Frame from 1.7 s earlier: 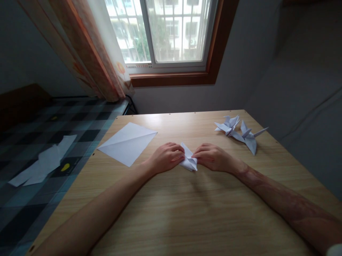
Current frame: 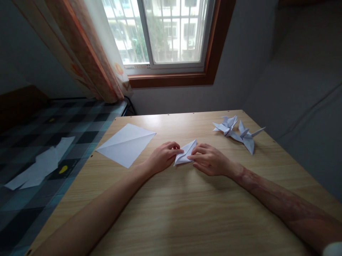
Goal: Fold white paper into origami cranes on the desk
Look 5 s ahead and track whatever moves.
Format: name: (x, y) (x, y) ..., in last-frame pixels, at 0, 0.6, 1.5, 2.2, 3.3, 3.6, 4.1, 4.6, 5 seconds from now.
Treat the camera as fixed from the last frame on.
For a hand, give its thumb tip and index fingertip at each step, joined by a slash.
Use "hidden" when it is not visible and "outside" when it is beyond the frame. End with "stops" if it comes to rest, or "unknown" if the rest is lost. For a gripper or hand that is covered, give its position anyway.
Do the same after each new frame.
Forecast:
left hand: (177, 154)/(184, 154) (171, 145)/(173, 150) (182, 155)/(170, 164) (179, 157)/(163, 164) (187, 160)/(181, 161) (183, 154)/(182, 155) stops
right hand: (194, 165)/(188, 161) (192, 161)/(187, 161) (191, 164)/(190, 165) (191, 164)/(190, 166) (192, 158)/(195, 161) (192, 160)/(193, 161) (191, 162)/(185, 156) (192, 162)/(183, 155) (192, 162)/(187, 158)

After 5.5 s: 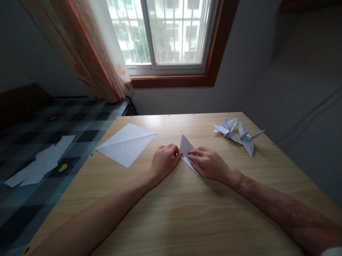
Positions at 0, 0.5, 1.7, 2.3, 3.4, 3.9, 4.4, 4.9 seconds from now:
left hand: (181, 153)/(178, 156) (183, 156)/(185, 158) (180, 163)/(187, 162) (178, 162)/(188, 164) (182, 159)/(184, 160) (183, 159)/(182, 160) (182, 158)/(185, 158) (188, 164)/(184, 156)
right hand: (192, 163)/(185, 159) (193, 168)/(189, 170) (201, 151)/(197, 149) (198, 156)/(195, 155) (197, 163)/(185, 162) (198, 161)/(185, 159) (197, 163)/(185, 159) (190, 161)/(191, 163)

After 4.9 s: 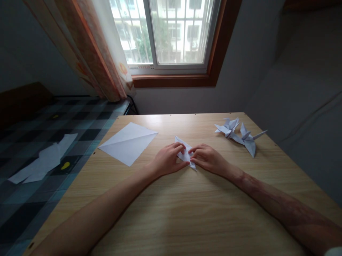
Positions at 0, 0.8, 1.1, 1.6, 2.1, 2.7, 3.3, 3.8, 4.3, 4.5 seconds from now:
left hand: (189, 163)/(185, 156) (185, 159)/(184, 154) (186, 161)/(186, 153) (181, 159)/(189, 153) (183, 165)/(188, 156) (180, 157)/(183, 159) (176, 158)/(180, 159) (176, 148)/(177, 150) (181, 150)/(176, 149) (180, 149)/(175, 150)
right hand: (191, 161)/(193, 162) (195, 159)/(187, 156) (195, 161)/(187, 156) (195, 164)/(189, 161) (196, 155)/(193, 156) (197, 153)/(193, 152) (197, 154)/(192, 151) (195, 158)/(192, 155) (196, 157)/(190, 148) (196, 157)/(189, 148)

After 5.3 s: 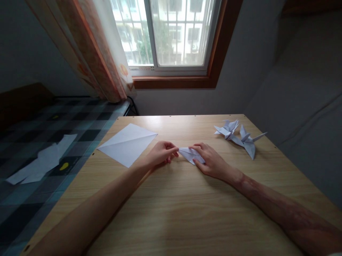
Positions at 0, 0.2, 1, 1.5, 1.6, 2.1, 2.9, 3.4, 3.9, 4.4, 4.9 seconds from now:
right hand: (195, 160)/(188, 149) (195, 160)/(187, 149) (195, 160)/(186, 151) (194, 161)/(185, 150) (194, 160)/(185, 150) (194, 160)/(184, 151) (196, 161)/(182, 154) stops

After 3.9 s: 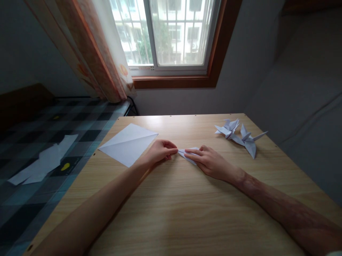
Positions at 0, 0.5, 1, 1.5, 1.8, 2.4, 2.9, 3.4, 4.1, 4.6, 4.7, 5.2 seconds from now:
partly folded white origami paper: (188, 156) (187, 156) (187, 156) (186, 156) (187, 156) (190, 170) (191, 172) (191, 173) (191, 173) (191, 173) (191, 174) (184, 166)
left hand: (179, 151)/(177, 151) (177, 148)/(176, 149) (179, 151)/(177, 151) (173, 158)/(178, 158) (180, 166)/(183, 163) (189, 165)/(186, 155) (190, 169)/(191, 160) (189, 168)/(191, 164) (189, 169)/(191, 165) (189, 169)/(192, 165) (188, 169)/(193, 164) (181, 163)/(187, 164)
right hand: (196, 161)/(182, 155) (195, 161)/(183, 155) (196, 161)/(183, 156) (195, 161)/(183, 155) (196, 162)/(184, 155) (196, 166)/(189, 164) (197, 159)/(187, 154) (198, 156)/(189, 151) (197, 155)/(189, 149) (197, 155)/(189, 145) (197, 156)/(188, 146) (198, 155)/(196, 153)

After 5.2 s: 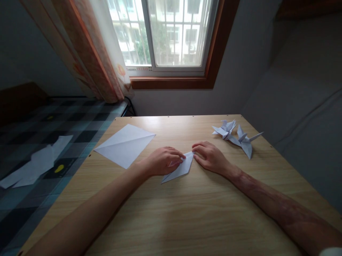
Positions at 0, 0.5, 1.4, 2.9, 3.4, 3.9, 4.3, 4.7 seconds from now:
left hand: (179, 164)/(185, 164) (186, 170)/(188, 161) (181, 173)/(188, 166) (180, 174)/(188, 168) stops

